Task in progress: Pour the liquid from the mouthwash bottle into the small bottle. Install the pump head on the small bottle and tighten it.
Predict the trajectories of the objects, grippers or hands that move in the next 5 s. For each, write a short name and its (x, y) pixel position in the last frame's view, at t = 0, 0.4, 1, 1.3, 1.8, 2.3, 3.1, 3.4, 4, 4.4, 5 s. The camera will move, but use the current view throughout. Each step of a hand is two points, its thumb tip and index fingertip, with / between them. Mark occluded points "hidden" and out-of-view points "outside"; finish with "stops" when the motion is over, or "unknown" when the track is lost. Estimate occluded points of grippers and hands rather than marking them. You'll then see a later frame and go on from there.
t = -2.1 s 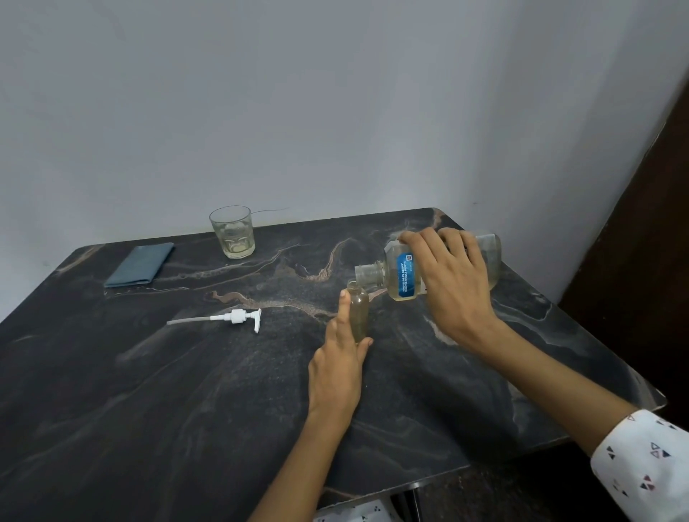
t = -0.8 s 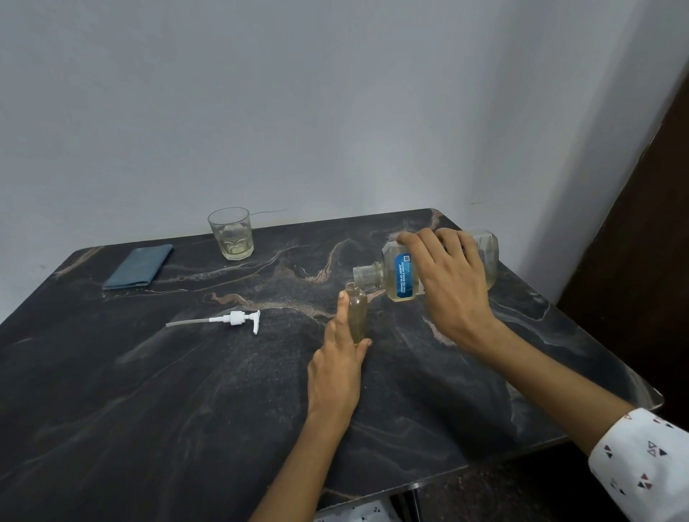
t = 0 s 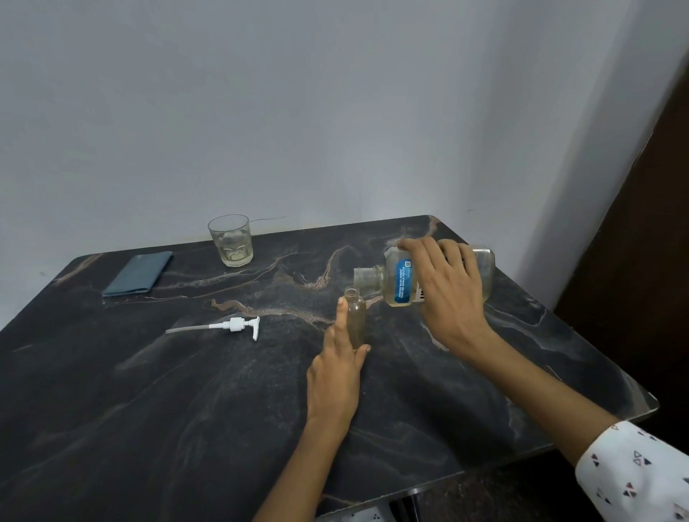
Listerine mouthwash bottle: (426, 277) (425, 270) (423, 307) stops
small clear bottle: (355, 317) (355, 318) (324, 321) (275, 336) (264, 347) (192, 368) (175, 368) (175, 368) (175, 368) (175, 368) (171, 357)
white pump head: (236, 324) (236, 324) (236, 324) (236, 324) (236, 324) (236, 324) (231, 326) (227, 325) (223, 318) (211, 259) (172, 258)
left hand: (373, 344)/(340, 303) (370, 345)/(341, 302) (345, 338)/(316, 301) (300, 354)/(253, 314) (288, 367)/(249, 329) (223, 386)/(144, 353) (193, 401)/(113, 362) (190, 400)/(127, 365) (189, 399)/(120, 364) (184, 386)/(112, 350) (188, 347)/(167, 332)
right hand: (425, 299)/(409, 245) (395, 285)/(428, 237) (381, 304)/(436, 274) (385, 303)/(442, 273) (379, 307)/(467, 271) (357, 331)/(391, 302) (222, 330)/(227, 304) (224, 324)/(222, 314) (222, 325)/(221, 308) (213, 248)/(210, 247) (194, 234)/(161, 243)

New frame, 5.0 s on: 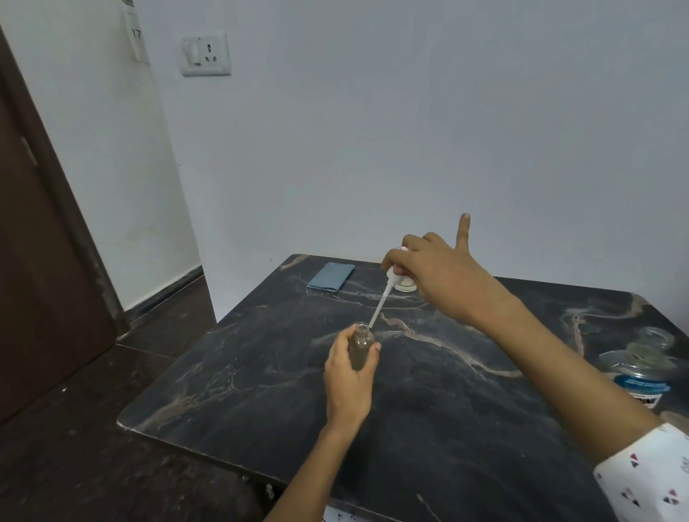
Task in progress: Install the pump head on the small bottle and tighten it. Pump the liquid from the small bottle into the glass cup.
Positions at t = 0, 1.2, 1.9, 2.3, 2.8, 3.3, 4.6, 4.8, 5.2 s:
small clear bottle: (361, 348) (358, 355) (363, 359) (362, 360) (360, 360) (365, 363) (489, 327) stops
white pump head: (395, 274) (362, 321) (362, 325) (361, 326) (361, 323) (366, 325) (497, 294) stops
glass cup: (406, 283) (406, 283) (406, 283) (406, 283) (406, 283) (406, 283) (406, 283) (407, 266) (405, 267)
left hand: (378, 344)/(365, 328) (371, 351)/(363, 332) (372, 352)/(364, 331) (367, 353)/(361, 331) (362, 350)/(363, 331) (369, 364)/(345, 317) (416, 290)/(383, 265) (428, 275)/(381, 253) (427, 270)/(392, 260)
right hand: (413, 261)/(389, 262) (352, 333)/(360, 319) (345, 349)/(367, 314) (347, 348)/(360, 320) (354, 328)/(358, 321) (356, 337)/(356, 324) (472, 306)/(489, 304) stops

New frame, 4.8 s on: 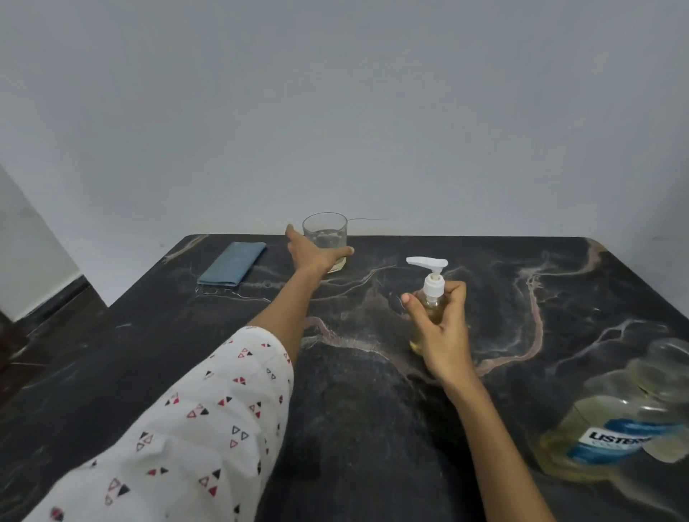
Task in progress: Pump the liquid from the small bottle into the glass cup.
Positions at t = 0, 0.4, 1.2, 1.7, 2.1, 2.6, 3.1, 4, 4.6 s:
small clear bottle: (428, 322) (427, 320) (427, 324) (426, 324) (425, 325) (414, 314) (352, 297) (356, 330) (355, 329)
white pump head: (434, 281) (434, 282) (434, 280) (436, 282) (437, 281) (434, 260) (336, 238) (321, 287) (320, 284)
glass cup: (326, 240) (326, 240) (262, 310) (286, 343) (284, 336) (286, 324) stops
left hand: (352, 250)/(290, 226) (352, 241)/(308, 233) (288, 315)/(250, 286) (319, 359)/(278, 321) (318, 355)/(275, 312) (313, 343)/(265, 300) (310, 342)/(260, 299) (310, 343)/(267, 296) (310, 344)/(266, 295)
right hand: (405, 297)/(427, 294) (404, 298)/(427, 294) (404, 299)/(430, 291) (404, 307)/(430, 292) (403, 310)/(428, 291) (385, 298)/(458, 240) (332, 291)/(322, 203) (321, 312)/(298, 272) (321, 309)/(294, 262)

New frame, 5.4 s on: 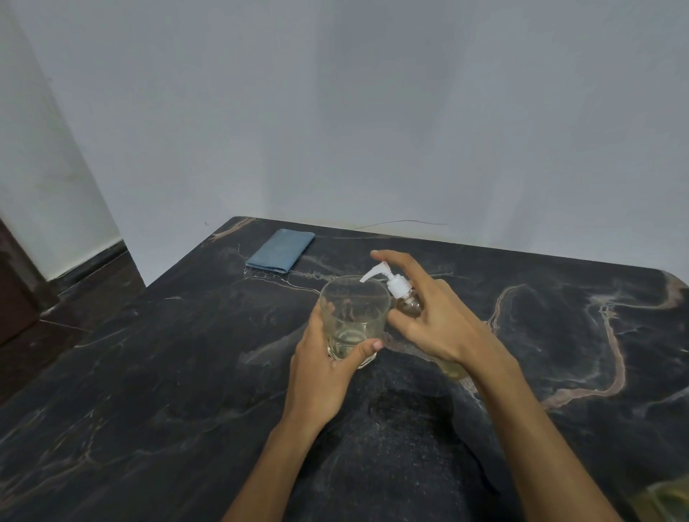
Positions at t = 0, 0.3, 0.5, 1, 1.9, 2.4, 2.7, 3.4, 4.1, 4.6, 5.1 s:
right hand: (390, 307)/(371, 253) (389, 309)/(378, 275) (389, 309)/(371, 243) (388, 306)/(377, 273) (390, 305)/(373, 260) (393, 305)/(376, 257) (392, 306)/(378, 262) (392, 308)/(377, 264) (391, 309)/(375, 266) (395, 309)/(378, 274) (390, 311)/(371, 268)

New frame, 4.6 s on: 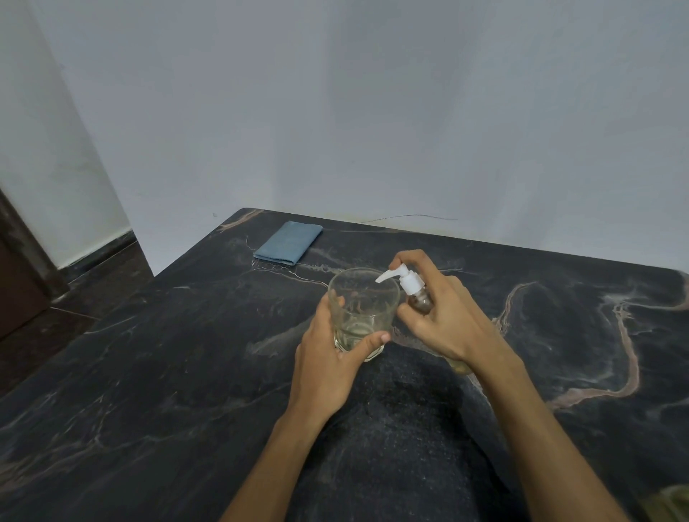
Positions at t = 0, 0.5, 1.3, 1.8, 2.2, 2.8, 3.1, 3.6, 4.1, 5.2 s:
small clear bottle: (437, 329) (437, 329) (437, 325) (462, 302) (463, 306) (452, 319) (455, 331) (458, 319) (461, 245) (454, 247)
white pump head: (409, 281) (406, 280) (415, 276) (469, 248) (479, 255) (471, 269) (473, 280) (476, 271) (479, 210) (467, 206)
glass cup: (363, 313) (363, 313) (365, 312) (363, 316) (359, 311) (359, 312) (360, 314) (361, 296) (356, 229) (359, 231)
left hand: (399, 336)/(358, 285) (398, 338)/(358, 286) (394, 337)/(356, 287) (396, 339)/(356, 288) (387, 335)/(350, 279) (379, 340)/(350, 288) (381, 344)/(348, 292) (385, 319)/(350, 284) (372, 247)/(349, 217) (371, 253)/(315, 210)
right hand: (404, 304)/(389, 267) (400, 305)/(382, 261) (406, 304)/(394, 239) (451, 282)/(473, 213) (465, 284)/(487, 225) (456, 302)/(476, 243) (450, 319)/(481, 256) (444, 300)/(469, 275) (449, 228)/(476, 217) (431, 241)/(498, 204)

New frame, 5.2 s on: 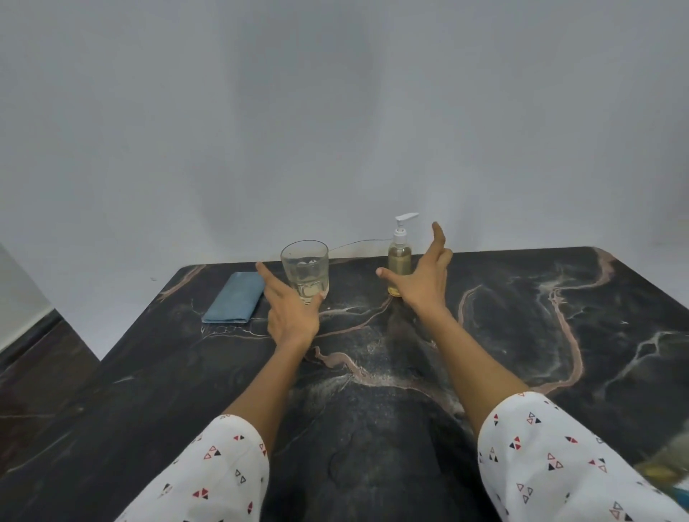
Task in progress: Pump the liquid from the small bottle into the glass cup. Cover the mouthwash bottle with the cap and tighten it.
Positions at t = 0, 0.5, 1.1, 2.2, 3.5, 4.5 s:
Listerine mouthwash bottle: (670, 474) (670, 474) (670, 474) outside outside outside
left hand: (323, 294)/(256, 264) (396, 394)/(298, 351) outside/(608, 429) outside outside outside
right hand: (377, 270)/(430, 224) (416, 407)/(490, 332) outside outside outside outside

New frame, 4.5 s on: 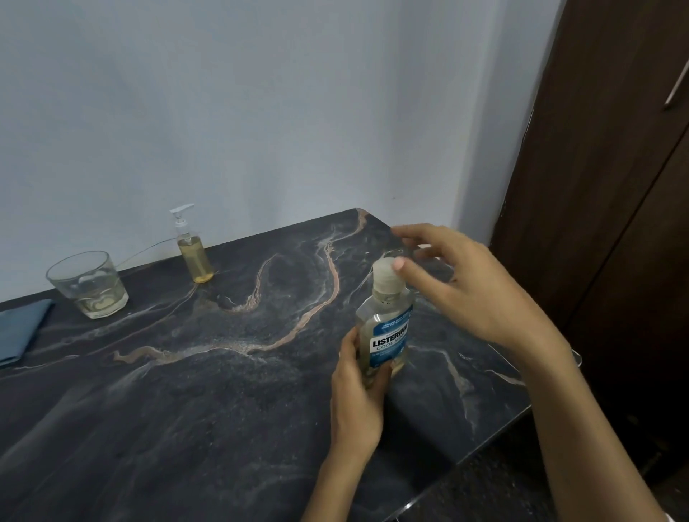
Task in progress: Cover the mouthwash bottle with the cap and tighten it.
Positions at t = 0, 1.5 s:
right hand: (395, 256)/(386, 228) (369, 281)/(400, 272)

